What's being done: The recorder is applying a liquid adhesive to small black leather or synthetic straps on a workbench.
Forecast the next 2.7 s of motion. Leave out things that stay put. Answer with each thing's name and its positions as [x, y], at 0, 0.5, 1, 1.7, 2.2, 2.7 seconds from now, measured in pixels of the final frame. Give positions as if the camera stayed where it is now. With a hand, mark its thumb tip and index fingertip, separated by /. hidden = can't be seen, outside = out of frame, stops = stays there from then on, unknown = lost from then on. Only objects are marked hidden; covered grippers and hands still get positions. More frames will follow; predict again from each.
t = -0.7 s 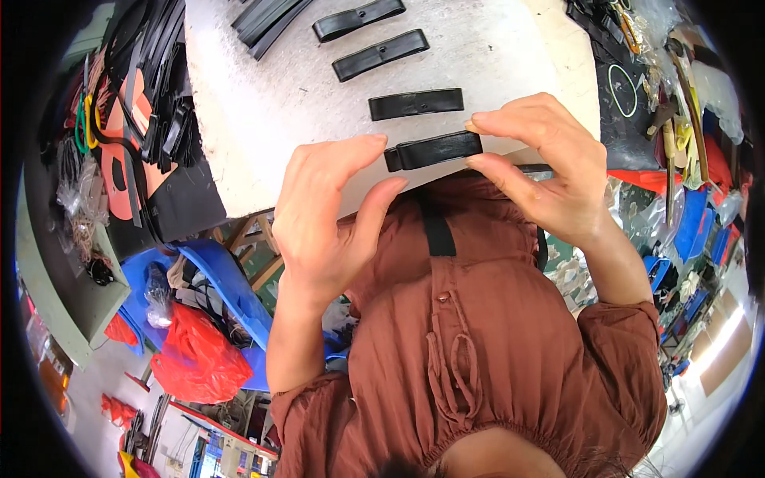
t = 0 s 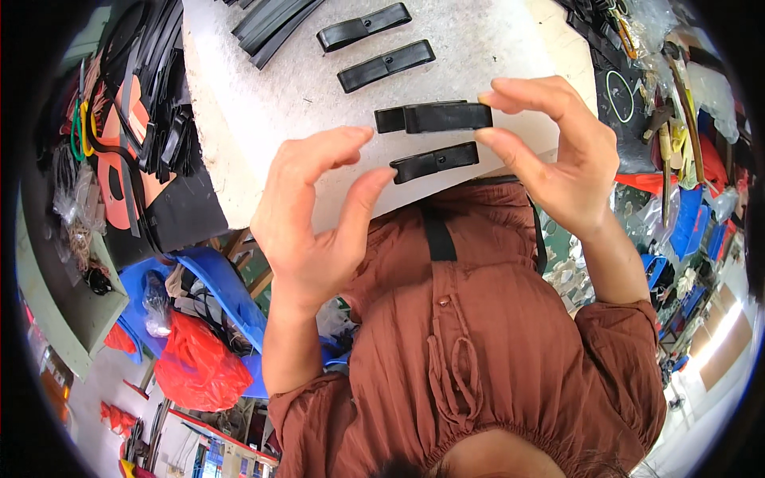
short black leather strap: [448, 117] [431, 117] [423, 116] [421, 118] [424, 119] [417, 120]
left hand: [384, 171]/[362, 136] [380, 140]/[370, 89] [387, 141]/[382, 84] [378, 139]/[373, 92] [382, 143]/[397, 110] [362, 161]/[415, 119]
right hand: [485, 135]/[489, 85] [475, 128]/[468, 78] [465, 128]/[459, 79] [459, 129]/[456, 84] [463, 129]/[453, 92] [472, 156]/[451, 121]

